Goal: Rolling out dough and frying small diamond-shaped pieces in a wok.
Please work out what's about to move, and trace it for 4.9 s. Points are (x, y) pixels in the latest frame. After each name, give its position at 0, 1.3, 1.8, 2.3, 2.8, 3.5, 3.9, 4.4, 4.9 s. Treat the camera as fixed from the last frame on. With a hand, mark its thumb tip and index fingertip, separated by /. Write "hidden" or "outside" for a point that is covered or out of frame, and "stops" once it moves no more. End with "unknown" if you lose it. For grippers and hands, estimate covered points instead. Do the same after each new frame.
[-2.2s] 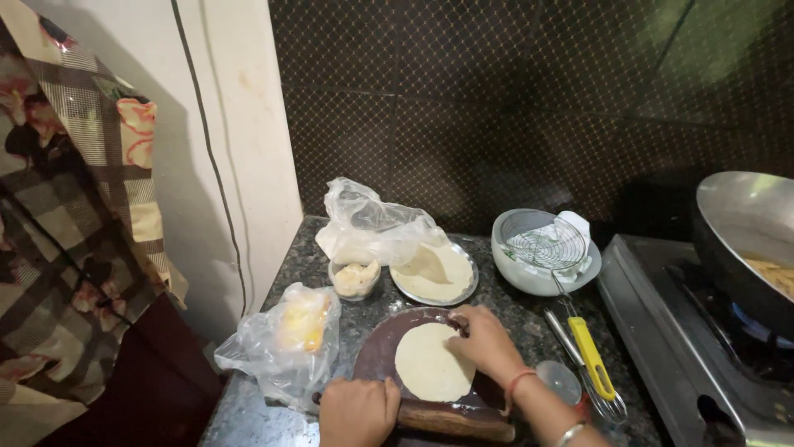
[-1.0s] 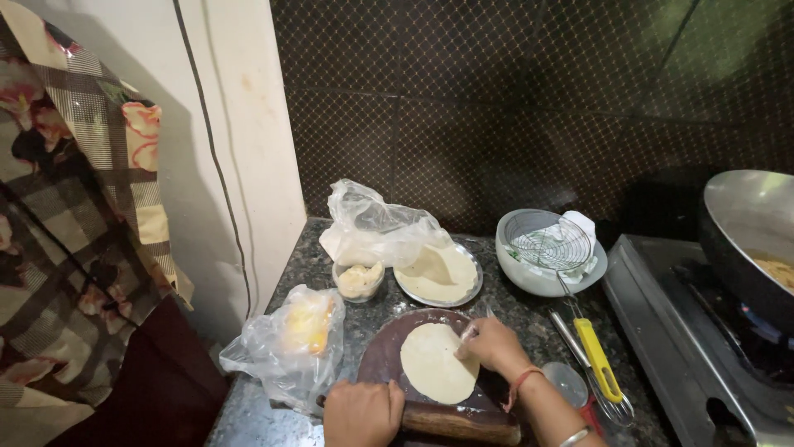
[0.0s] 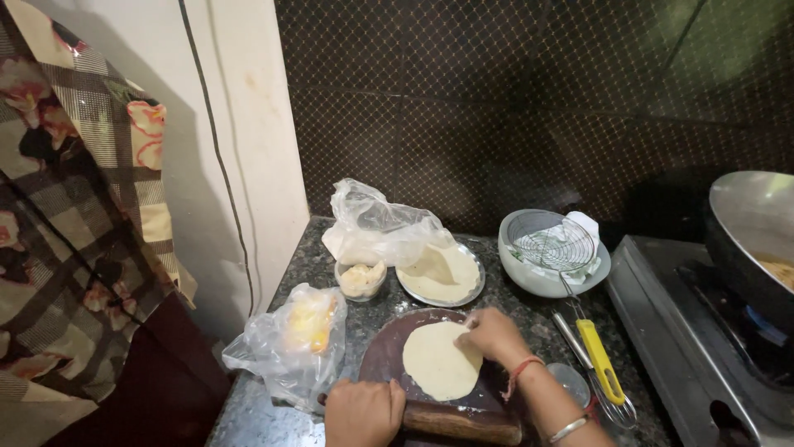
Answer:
dark wooden rolling pin: (455, 423) (444, 345) (445, 346) (455, 340) (450, 389) outside outside (449, 425) (440, 370)
flat round of dough: (442, 360) (448, 372) (448, 372) (448, 372) (448, 372) (448, 382) (493, 349) (437, 378) (437, 378)
left hand: (397, 383)/(380, 409) (406, 356)/(390, 317) (407, 342)/(385, 304) (406, 290)/(409, 284) (401, 353)/(394, 341) (409, 420)/(378, 427) (405, 411)/(375, 430) (399, 386)/(386, 397) (393, 320)/(380, 318)
right hand: (459, 344)/(467, 336) (500, 351)/(504, 331) (503, 359)/(507, 344) (512, 312)/(520, 317) (519, 378)/(525, 380) (462, 357)/(467, 343) (492, 318)/(487, 315) (511, 396)/(501, 382) (499, 340)/(508, 336)

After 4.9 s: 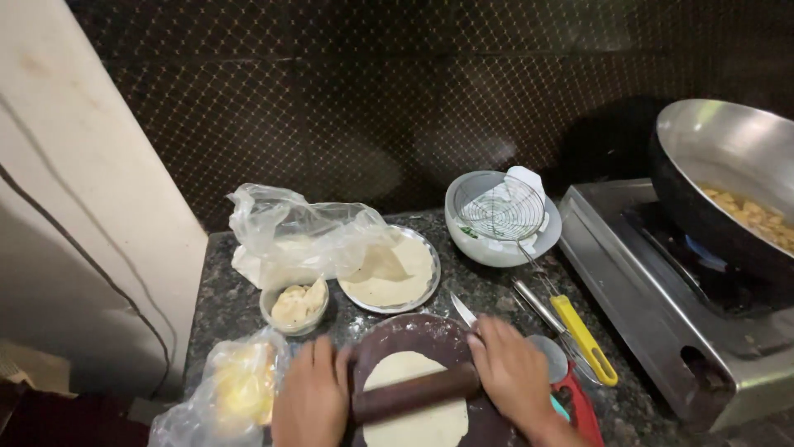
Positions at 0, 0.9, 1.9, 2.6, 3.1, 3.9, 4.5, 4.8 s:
dark wooden rolling pin: (416, 394) outside outside (449, 387) outside outside (445, 437) (433, 361)
flat round of dough: (414, 407) (415, 418) (444, 399) (444, 399) (444, 399) (467, 376) (436, 409) (436, 409)
left hand: (346, 349)/(330, 351) outside (380, 439)/outside (384, 335)/(375, 336) outside outside (362, 397)/(345, 433) (375, 301)/(361, 310)
right hand: (473, 339)/(480, 329) (420, 376)/(425, 350) (522, 401)/(502, 399) (513, 343)/(517, 342) (502, 400)/(506, 392) (473, 337)/(466, 318) (504, 395)/(502, 383) (491, 301)/(494, 303)

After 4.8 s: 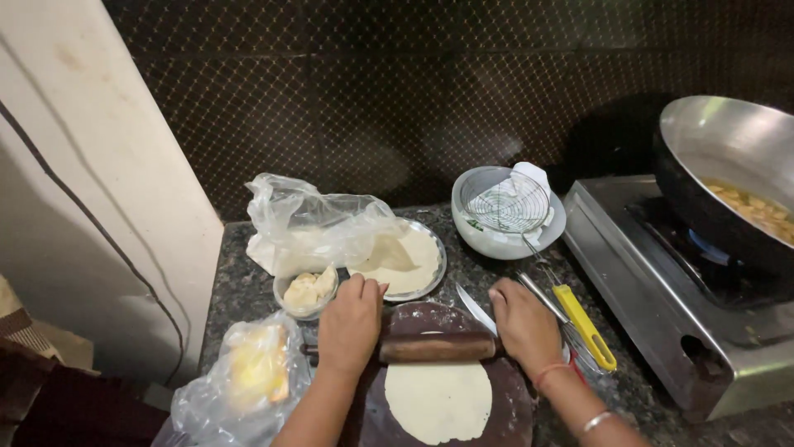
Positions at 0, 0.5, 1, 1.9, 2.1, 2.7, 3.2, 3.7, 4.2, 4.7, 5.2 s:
dark wooden rolling pin: (437, 348) (446, 436) outside outside (438, 419) (428, 396) outside outside outside (421, 399) (421, 377)
flat round of dough: (438, 392) (438, 392) (432, 398) (420, 389) (420, 389) (420, 389) (420, 389) (416, 393) (420, 293) (413, 393) (413, 393)
left hand: (383, 290)/(369, 299) (378, 398)/(353, 395) outside (373, 437)/outside (357, 380)/(342, 412) (371, 357)/(352, 365) outside outside (393, 440)/outside (348, 369)/(333, 393) (350, 348)/(331, 351)
right hand: (494, 292)/(497, 295) (510, 394)/(526, 393) (437, 350)/(447, 328) (507, 387)/(480, 393) (502, 372)/(496, 358) (487, 349)/(495, 341) (480, 384)/(485, 372) (419, 365)/(422, 352) (443, 330)/(423, 323) (477, 360)/(478, 350) (473, 330)/(485, 320)

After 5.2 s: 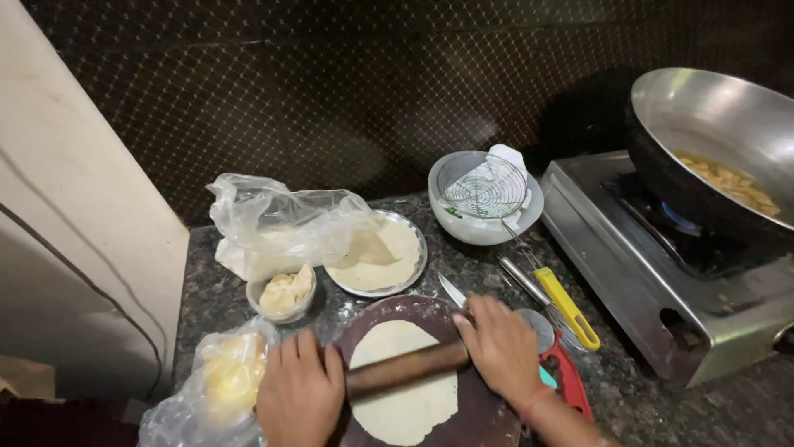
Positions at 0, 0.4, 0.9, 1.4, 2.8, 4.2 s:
dark wooden rolling pin: (407, 368) (418, 438) outside outside (401, 407) outside
flat round of dough: (402, 385) (402, 385) (394, 391) (447, 365) (397, 402) (409, 344)
left hand: (332, 345)/(312, 350) (337, 436)/(323, 423) outside outside (331, 387)/(312, 391) (357, 416)/outside
right hand: (456, 316)/(468, 305) (480, 378)/(497, 379) (385, 347)/(393, 325) (434, 308)/(424, 304) (466, 358)/(476, 353) (459, 360)/(432, 363)

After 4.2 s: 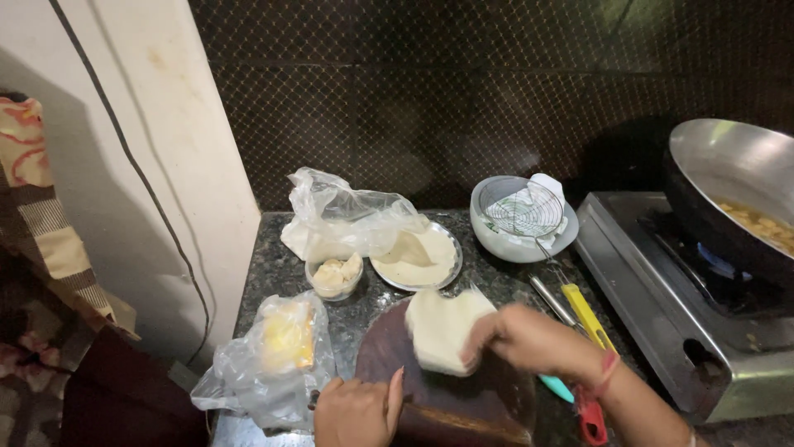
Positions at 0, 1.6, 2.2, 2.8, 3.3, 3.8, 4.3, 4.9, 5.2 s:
dark wooden rolling pin: (457, 428) hidden (416, 382) (422, 390) (431, 406) (432, 402) (429, 408) (420, 391) (424, 394)
flat round of dough: (448, 329) (427, 342) (427, 342) (427, 342) (427, 342) (427, 342) (427, 342) (434, 337) (437, 337)
left hand: (399, 378)/(380, 406) (390, 368)/(385, 375) (391, 349)/(383, 371) (388, 358)/(381, 369) (391, 356)/(376, 378) (392, 360)/(377, 376) (390, 359)/(374, 379) (389, 354)/(374, 371) (389, 354)/(374, 371)
right hand: (492, 344)/(467, 344) (330, 222)/(322, 221) (334, 217)/(332, 218) (424, 309)/(423, 307) (443, 382)/(422, 335) (459, 391)/(430, 350) (441, 395)/(412, 358) (450, 319)/(453, 303) (451, 307)/(438, 305)

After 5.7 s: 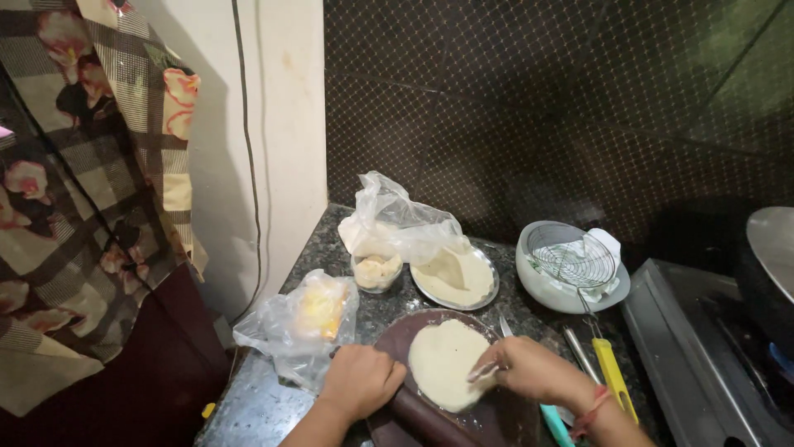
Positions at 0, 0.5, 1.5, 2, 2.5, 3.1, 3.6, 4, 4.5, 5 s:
dark wooden rolling pin: (424, 418) (423, 418) (454, 386) (457, 406) (453, 384) (454, 368) (457, 330) (464, 388) (466, 444) outside
flat round of dough: (450, 365) (454, 367) (458, 361) (458, 361) (458, 361) (458, 361) (458, 361) (458, 361) (457, 377) (466, 381)
left hand: (401, 368)/(380, 382) (400, 365)/(379, 379) (399, 330)/(383, 351) (402, 400)/(380, 362) (393, 384)/(379, 351) (390, 347)/(383, 334) (405, 284)/(415, 268) (406, 355)/(387, 354) (406, 402)/(377, 428) (410, 405)/(381, 427)
right hand: (490, 378)/(466, 377) (473, 351)/(483, 333) (508, 357)/(510, 375) (531, 431)/(532, 401) (522, 399)/(529, 370) (517, 357)/(523, 358) (506, 292)/(515, 296) (526, 366)/(534, 372) (477, 343)/(483, 330) (487, 338)/(476, 339)

